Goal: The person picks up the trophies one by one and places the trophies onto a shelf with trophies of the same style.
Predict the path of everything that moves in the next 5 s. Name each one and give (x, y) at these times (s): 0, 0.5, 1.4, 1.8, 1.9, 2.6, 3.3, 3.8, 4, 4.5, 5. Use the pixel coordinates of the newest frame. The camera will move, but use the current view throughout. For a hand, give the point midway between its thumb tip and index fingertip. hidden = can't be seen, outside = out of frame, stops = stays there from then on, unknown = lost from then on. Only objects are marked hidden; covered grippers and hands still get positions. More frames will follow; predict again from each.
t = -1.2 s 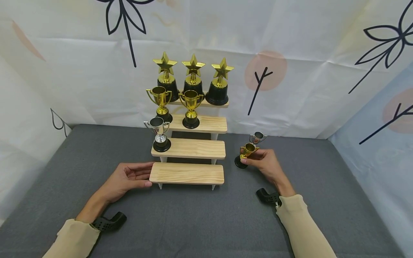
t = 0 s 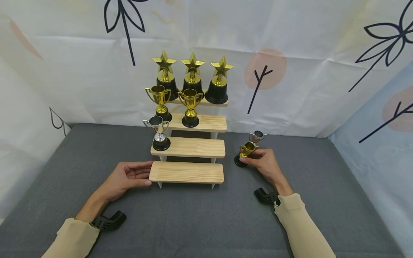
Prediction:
gold cup trophy: (245, 154) (244, 154) (250, 148) (256, 144) (257, 143) (257, 143) (249, 127) (236, 116) (232, 113) (223, 109) (218, 110)
right hand: (240, 156) (239, 155) (243, 148) (250, 144) (250, 144) (251, 144) (242, 129) (229, 117) (226, 115) (216, 112) (212, 112)

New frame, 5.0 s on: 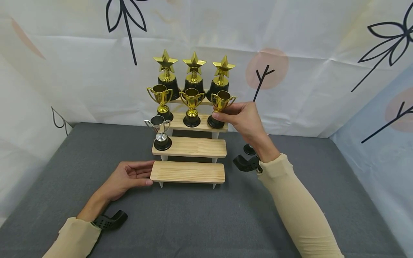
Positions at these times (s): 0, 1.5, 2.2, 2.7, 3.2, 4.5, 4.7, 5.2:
right hand: (213, 111) (212, 111) (212, 111) (213, 111) (213, 112) (229, 118) (233, 122) (242, 134)

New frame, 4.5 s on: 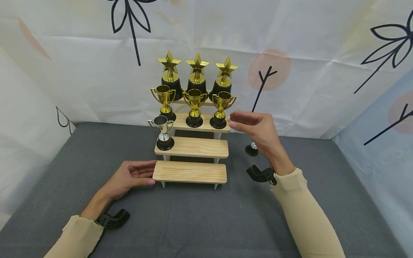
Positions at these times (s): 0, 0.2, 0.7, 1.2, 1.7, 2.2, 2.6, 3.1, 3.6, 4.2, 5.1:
right hand: (232, 118) (235, 123) (244, 134) (246, 140) (255, 135) (270, 131) (279, 130) (275, 135) (270, 141) (270, 142) (266, 145)

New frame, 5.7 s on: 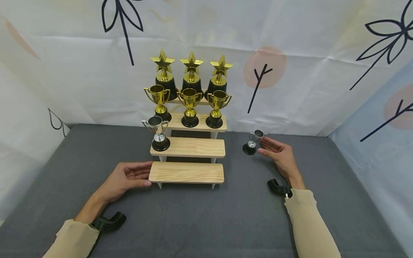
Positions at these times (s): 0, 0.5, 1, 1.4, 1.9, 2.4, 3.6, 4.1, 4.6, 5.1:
right hand: (261, 144) (257, 144) (252, 144) (250, 144) stops

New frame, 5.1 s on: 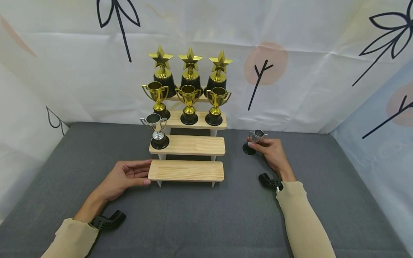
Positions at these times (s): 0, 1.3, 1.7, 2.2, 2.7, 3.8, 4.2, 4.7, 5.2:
silver cup trophy: (254, 141) (257, 134) (258, 131) (259, 130) (254, 131) (227, 134) (213, 132) (202, 133) (193, 134)
right hand: (249, 143) (251, 134) (252, 131) (252, 131) (247, 132) (220, 135) (207, 134) (195, 134) (186, 134)

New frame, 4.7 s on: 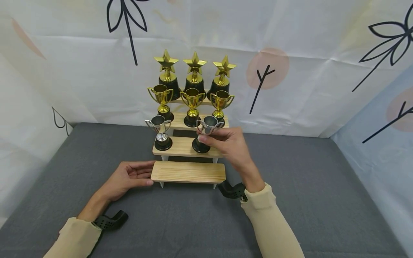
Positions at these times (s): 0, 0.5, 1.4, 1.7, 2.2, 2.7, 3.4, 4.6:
silver cup trophy: (205, 135) (196, 135) (192, 137) stops
right hand: (199, 136) (190, 136) (186, 140) (185, 139) (184, 138) (185, 139) (185, 140) (195, 138)

